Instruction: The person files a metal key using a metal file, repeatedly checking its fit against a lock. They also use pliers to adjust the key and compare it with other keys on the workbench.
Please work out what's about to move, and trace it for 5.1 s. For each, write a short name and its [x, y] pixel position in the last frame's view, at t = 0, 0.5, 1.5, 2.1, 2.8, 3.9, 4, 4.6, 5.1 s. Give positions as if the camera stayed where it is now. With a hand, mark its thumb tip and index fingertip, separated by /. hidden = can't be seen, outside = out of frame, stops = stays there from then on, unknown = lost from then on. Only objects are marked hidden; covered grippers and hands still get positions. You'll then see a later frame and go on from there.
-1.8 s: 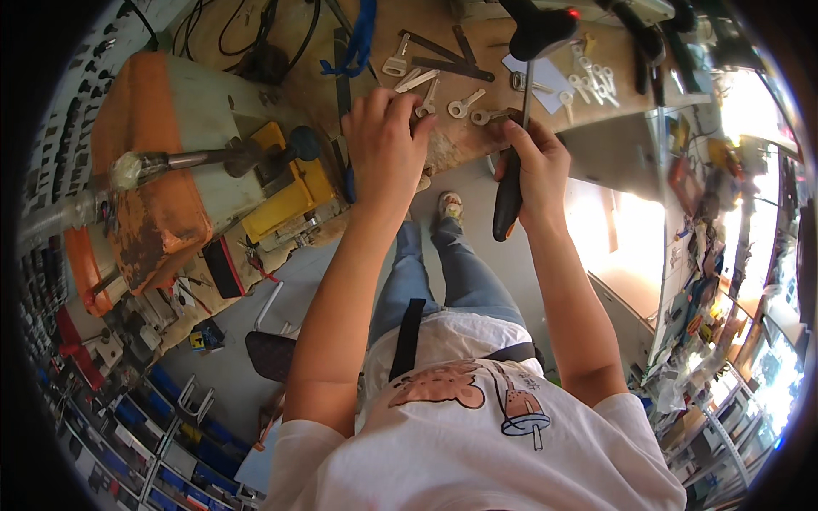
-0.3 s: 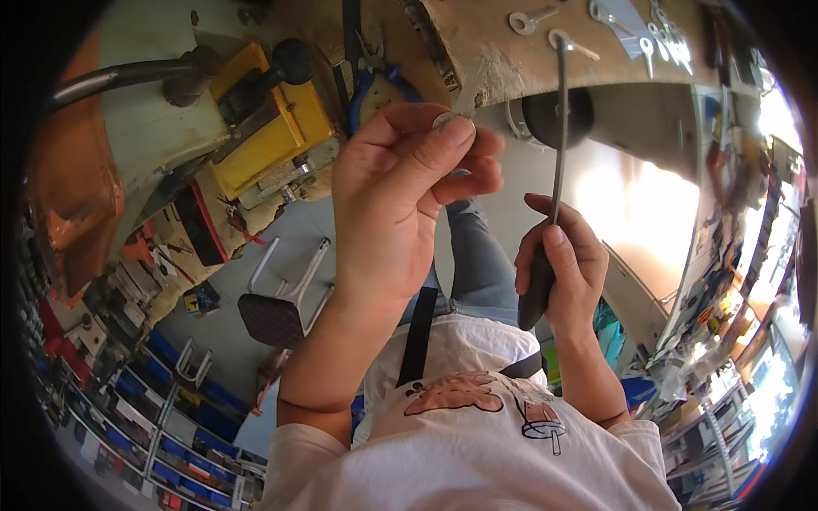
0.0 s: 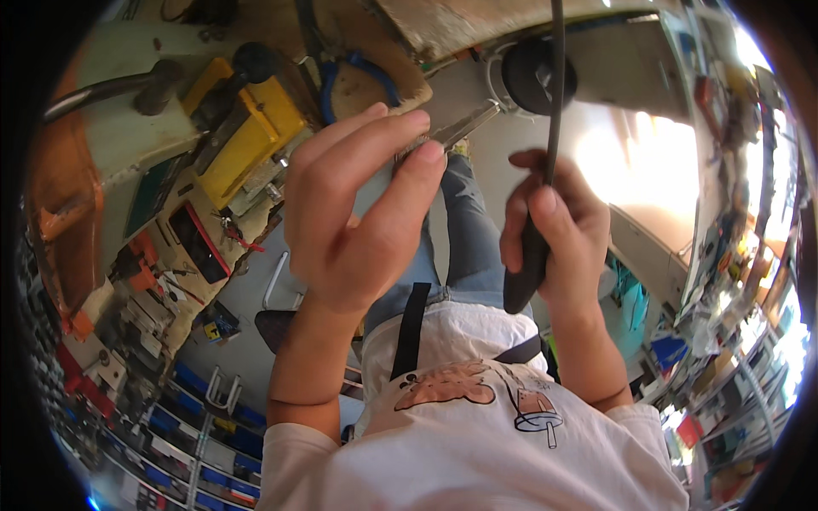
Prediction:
flat metal file with black handle: [551, 160] [558, 156] [513, 85] [502, 66] [498, 46] [477, 79] [457, 47] [457, 51] [495, 100]
round-headed metal key with cut teeth: [450, 134] [500, 169] [493, 133] [440, 77] [436, 66] [453, 67] [445, 61] [443, 66] [445, 67]
left hand: [430, 154]/[434, 142] [484, 191]/[496, 178] [478, 186]/[502, 152] [413, 90]/[417, 65] [427, 75]/[407, 73] [422, 79]/[415, 81] [414, 78]/[407, 81] [408, 80]/[402, 81] [409, 93]/[400, 87]
right hand: [530, 190]/[506, 161] [544, 140]/[514, 140] [514, 76]/[479, 88] [472, 54]/[470, 62] [456, 46]/[471, 46] [485, 155]/[467, 85] [478, 144]/[457, 71] [473, 127]/[448, 52] [488, 152]/[470, 82]

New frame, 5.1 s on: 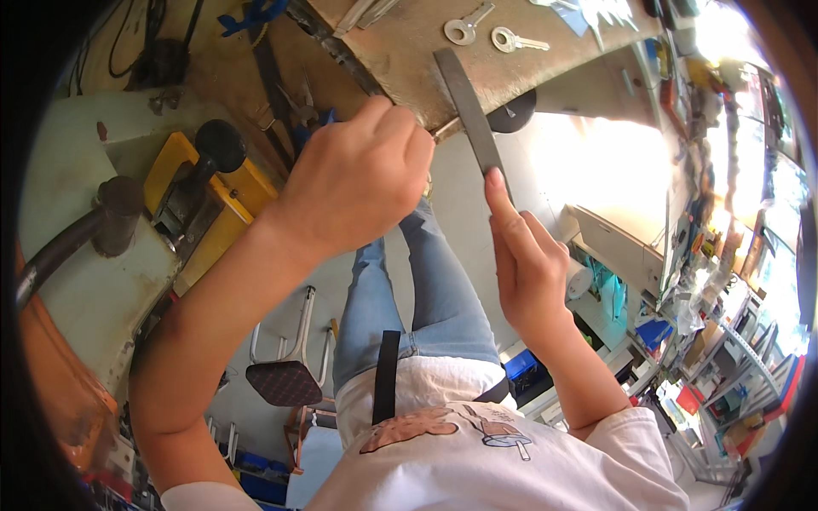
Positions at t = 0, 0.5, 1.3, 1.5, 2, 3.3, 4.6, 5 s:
flat metal file with black handle: [489, 164] [452, 108] [445, 92] [461, 136] [497, 163] [441, 103] [492, 167] [490, 159]
right hand: [482, 213]/[468, 153] [475, 207]/[453, 142] [484, 207]/[467, 143] [475, 200]/[454, 135] [501, 216]/[486, 159] [472, 196]/[444, 131] [490, 222]/[478, 164] [503, 212]/[487, 158]

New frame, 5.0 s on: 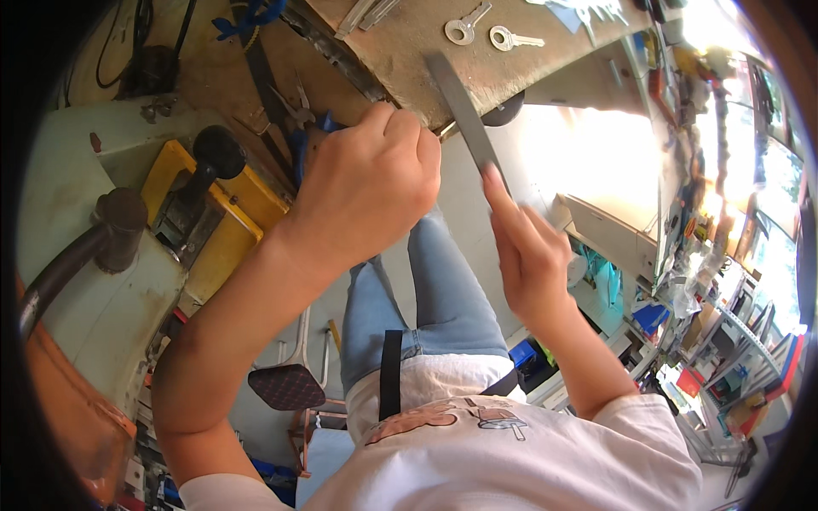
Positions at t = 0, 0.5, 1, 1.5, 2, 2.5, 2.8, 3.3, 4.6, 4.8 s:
flat metal file with black handle: [486, 158] [475, 142] [433, 85] [472, 149] [493, 191] [560, 198] [596, 203] [689, 225] [483, 138] [475, 120]
round-headed metal key with cut teeth: [444, 132] [444, 134] [441, 137] [437, 140] [440, 146] [512, 232] [548, 259] [645, 269] [408, 196] [388, 170]
left hand: [402, 163]/[400, 162] [403, 163]/[403, 163] [406, 161]/[405, 164] [403, 167]/[400, 169] [396, 177]/[393, 177] [466, 251]/[458, 265] [516, 276]/[512, 284] [637, 292]/[628, 296] [405, 212]/[394, 194] [385, 185]/[374, 175]
right hand: [499, 210]/[483, 158] [496, 214]/[477, 158] [466, 184]/[443, 120] [479, 203]/[460, 143] [492, 231]/[483, 179] [548, 241]/[538, 176] [579, 244]/[566, 215] [690, 239]/[666, 181] [434, 178]/[443, 146] [421, 158]/[438, 125]

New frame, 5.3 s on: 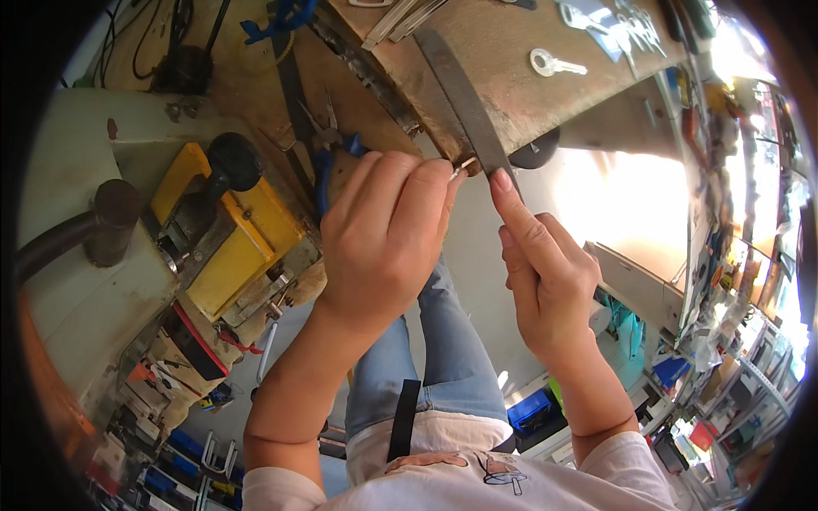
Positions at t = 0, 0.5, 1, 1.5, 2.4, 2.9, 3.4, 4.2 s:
flat metal file with black handle: [493, 160] [499, 156] [508, 187] [489, 149] [507, 177] [521, 146] [508, 165] [473, 132]
round-headed metal key with cut teeth: [460, 167] [460, 165] [474, 165] [474, 170] [469, 167] [479, 158] [481, 168] hidden
left hand: [447, 177]/[442, 168] [443, 179]/[433, 168] [445, 188]/[435, 197] [442, 189]/[430, 199] [438, 185]/[433, 192] [445, 190]/[433, 199] [449, 189]/[438, 201] [444, 197]/[437, 202]
right hand: [514, 232]/[499, 180] [508, 238]/[500, 175] [524, 263]/[500, 203] [515, 244]/[481, 169] [516, 248]/[498, 176] [542, 216]/[523, 162] [542, 240]/[508, 181] [521, 239]/[482, 161]

